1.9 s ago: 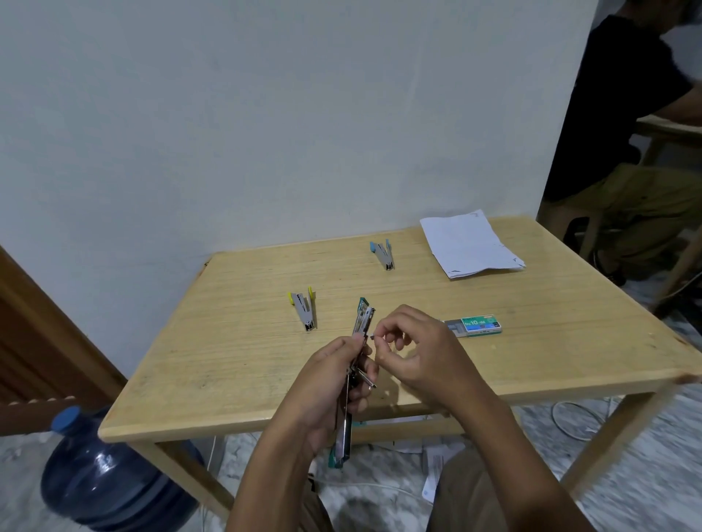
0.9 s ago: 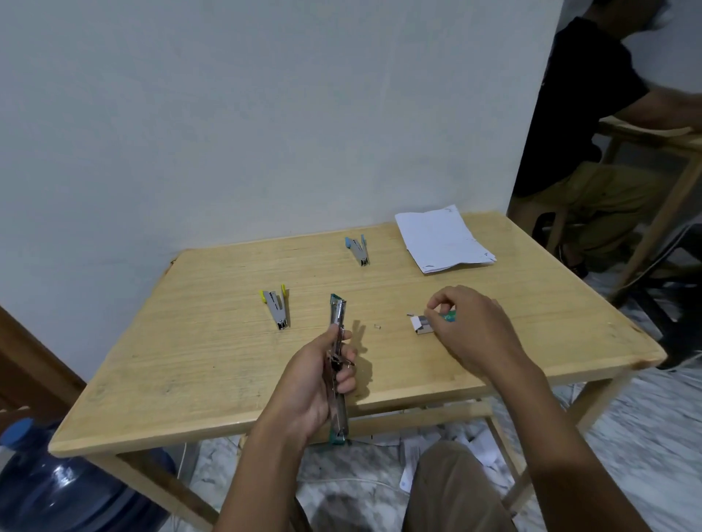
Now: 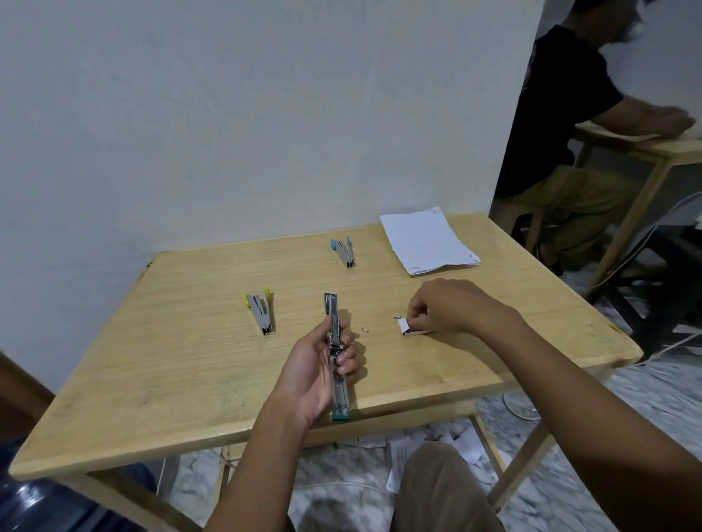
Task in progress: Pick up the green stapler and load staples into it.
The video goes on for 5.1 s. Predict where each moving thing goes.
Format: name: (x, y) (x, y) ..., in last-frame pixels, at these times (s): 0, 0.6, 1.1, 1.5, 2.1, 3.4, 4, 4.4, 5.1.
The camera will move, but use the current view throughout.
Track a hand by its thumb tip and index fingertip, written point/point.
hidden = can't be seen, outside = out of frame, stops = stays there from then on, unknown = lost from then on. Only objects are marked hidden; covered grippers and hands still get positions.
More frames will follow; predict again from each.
green stapler: (336, 354) (335, 355) (337, 354) (337, 354) (337, 354) (336, 352) (335, 353) (337, 353) (333, 328)
strip of staples: hidden (407, 295) (345, 310) (336, 316) hidden hidden hidden hidden hidden
left hand: (338, 315)/(347, 330) (339, 315)/(348, 330) (340, 315)/(348, 340) (340, 316)/(347, 345) (339, 317)/(347, 344) (337, 317)/(355, 317) (336, 316)/(343, 339) (340, 315)/(350, 331) (336, 313)/(358, 312)
right hand: (413, 321)/(416, 327) (408, 296)/(399, 286) (346, 309)/(346, 305) (341, 310)/(339, 309) (336, 314)/(334, 308) (342, 345)/(341, 338) (340, 316)/(337, 316) (343, 307)/(341, 307) (352, 350)/(349, 331)

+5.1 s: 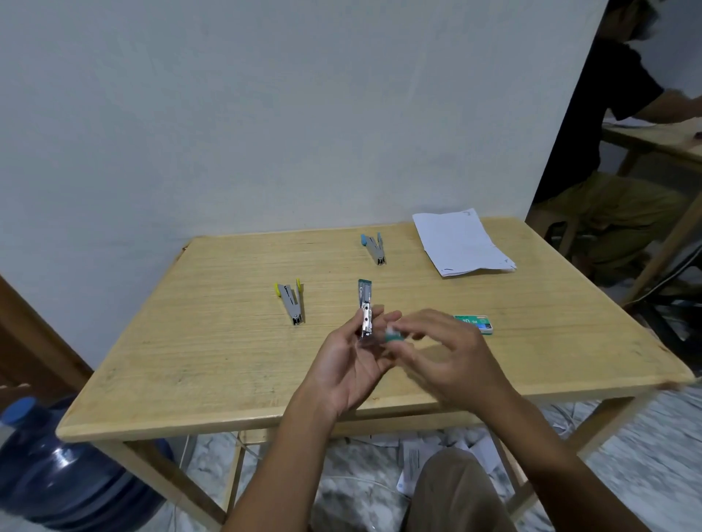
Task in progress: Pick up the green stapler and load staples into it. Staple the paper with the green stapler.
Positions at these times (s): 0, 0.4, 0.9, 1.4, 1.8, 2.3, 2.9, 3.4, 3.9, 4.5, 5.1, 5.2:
green stapler: (367, 324) (385, 312) (383, 314) (488, 297) (525, 273) (546, 249) (529, 273) (489, 286) (463, 295) (456, 305) (409, 349) (407, 350)
white paper: (461, 243) (461, 243) (461, 243) (461, 243) (458, 242) (473, 235) (437, 272) (389, 292) (370, 308) (364, 273) (346, 271) (349, 273)
left hand: (370, 309)/(392, 310) (382, 315)/(403, 320) (378, 313)/(409, 316) (412, 273)/(419, 288) (443, 242)/(416, 244) (435, 235)/(443, 229) (376, 254)/(395, 238) (333, 266)/(344, 239) (329, 292)/(330, 284) (371, 316)/(367, 313) (368, 300)/(367, 310) (370, 303)/(374, 319)
right hand: (388, 347)/(385, 328) (388, 273)/(369, 299) (388, 276)/(370, 298) (492, 258)/(471, 283) (518, 235)/(506, 261) (522, 231)/(521, 256) (493, 251)/(494, 271) (449, 283)/(452, 273) (423, 289)/(426, 283) (416, 291)/(422, 297) (410, 319)/(383, 338) (410, 319)/(382, 339)

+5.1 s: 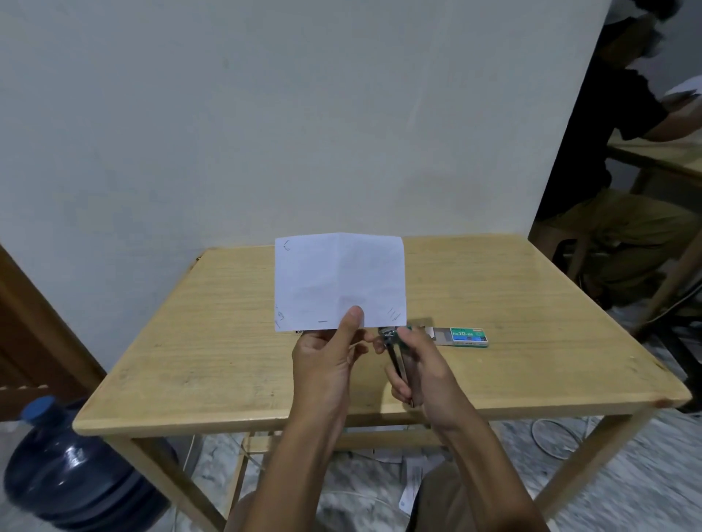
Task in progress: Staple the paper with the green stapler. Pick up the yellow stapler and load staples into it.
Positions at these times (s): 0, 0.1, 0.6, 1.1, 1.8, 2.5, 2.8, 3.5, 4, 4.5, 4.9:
green stapler: (399, 356) (398, 358) (407, 357) (410, 359) (449, 309) (497, 285) (508, 262) (506, 270) (392, 293) (344, 277) (345, 280)
white paper: (340, 281) (343, 283) (350, 287) (357, 286) (369, 292) (417, 267) (449, 254) stops
left hand: (361, 309)/(360, 318) (363, 312)/(367, 327) (367, 316)/(364, 337) (375, 318)/(371, 332) (348, 312)/(353, 318) (401, 275)/(375, 259) (437, 255)/(421, 250) (429, 263)/(414, 254) (308, 311)/(293, 302) (300, 313)/(297, 315) (299, 309)/(296, 303)
right hand: (399, 327)/(376, 346) (399, 327)/(375, 347) (399, 318)/(394, 344) (394, 318)/(392, 327) (413, 306)/(425, 317) (474, 274)/(490, 294) (488, 252)/(503, 267) (483, 261)/(494, 273) (385, 303)/(396, 305) (340, 277)/(355, 283) (347, 298)/(350, 279)

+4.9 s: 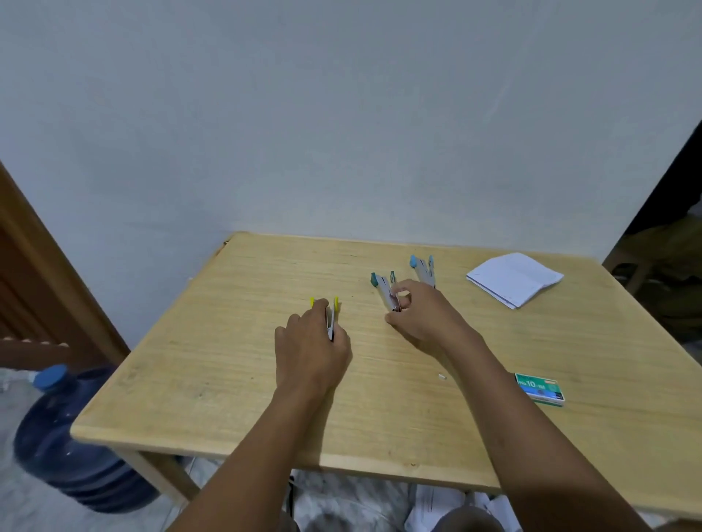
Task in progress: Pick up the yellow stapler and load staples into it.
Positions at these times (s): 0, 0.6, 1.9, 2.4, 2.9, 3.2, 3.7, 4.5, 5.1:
green stapler: (386, 291) (380, 267) stops
yellow stapler: (330, 318) (329, 317) (361, 308) (384, 331) (380, 352) (406, 378) (373, 429) (377, 440) (360, 411)
left hand: (334, 323)/(331, 314) (334, 320)/(329, 306) (359, 320)/(355, 316) (377, 341)/(383, 329) (366, 335)/(378, 336) (373, 385)/(392, 391) (381, 360)/(399, 386) (376, 362)/(386, 424) (347, 348)/(372, 376)
right hand: (389, 313)/(393, 290) (372, 278)/(384, 268) (369, 300)/(361, 296) (397, 321)/(383, 325) (439, 320)/(433, 321) (457, 327)/(444, 332) (418, 340)/(414, 327) (388, 371)/(385, 379) (378, 404)/(382, 409)

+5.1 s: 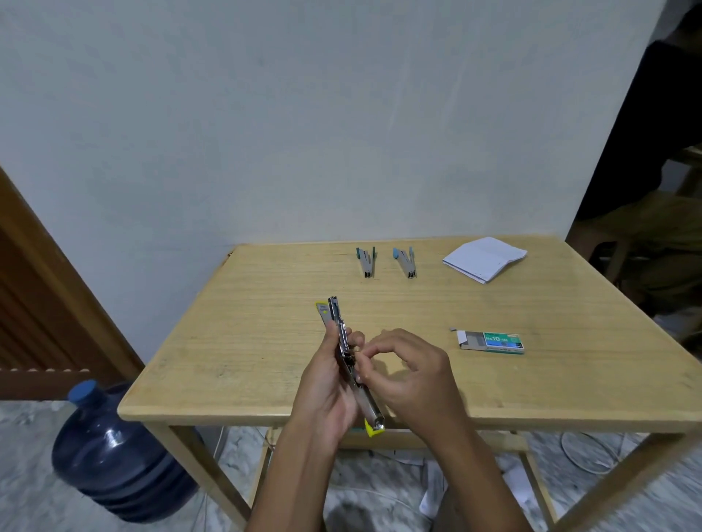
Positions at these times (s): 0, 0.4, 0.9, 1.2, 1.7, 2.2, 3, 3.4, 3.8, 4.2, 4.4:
yellow stapler: (350, 364) (363, 372) (361, 374) (365, 374) (364, 373) (364, 374) (385, 335) (355, 366) (361, 353) stops
left hand: (336, 317)/(356, 336) (362, 317)/(387, 333) (359, 320)/(383, 329) (365, 319)/(389, 338) (366, 322)/(381, 342) (361, 320)/(383, 338) (386, 335)/(386, 345) (360, 316)/(373, 336) (359, 312)/(369, 323) stops
right hand: (362, 355)/(364, 356) (367, 318)/(359, 291) (369, 318)/(351, 311) (378, 310)/(362, 297) (393, 309)/(367, 320) (387, 320)/(363, 335) (396, 342)/(368, 326) (407, 343)/(398, 327) (453, 311)/(436, 314) (434, 314)/(421, 327) (464, 294)/(451, 304)

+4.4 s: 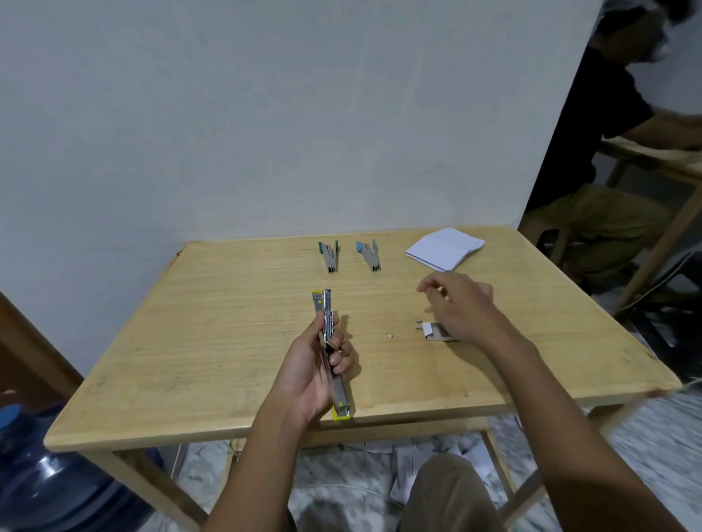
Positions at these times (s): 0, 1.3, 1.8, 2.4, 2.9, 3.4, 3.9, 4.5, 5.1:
staple box: (441, 331) (447, 337) (439, 342) (440, 341) (437, 341) (428, 338) (439, 338) (449, 337) (449, 337)
right hand: (429, 286)/(416, 297) (429, 340)/(431, 343) (428, 336)/(438, 344) (422, 349)/(434, 350) (424, 341)/(430, 347) (426, 333)/(444, 343) (440, 318)/(428, 321) (424, 330)/(421, 334) (380, 312)/(378, 306)

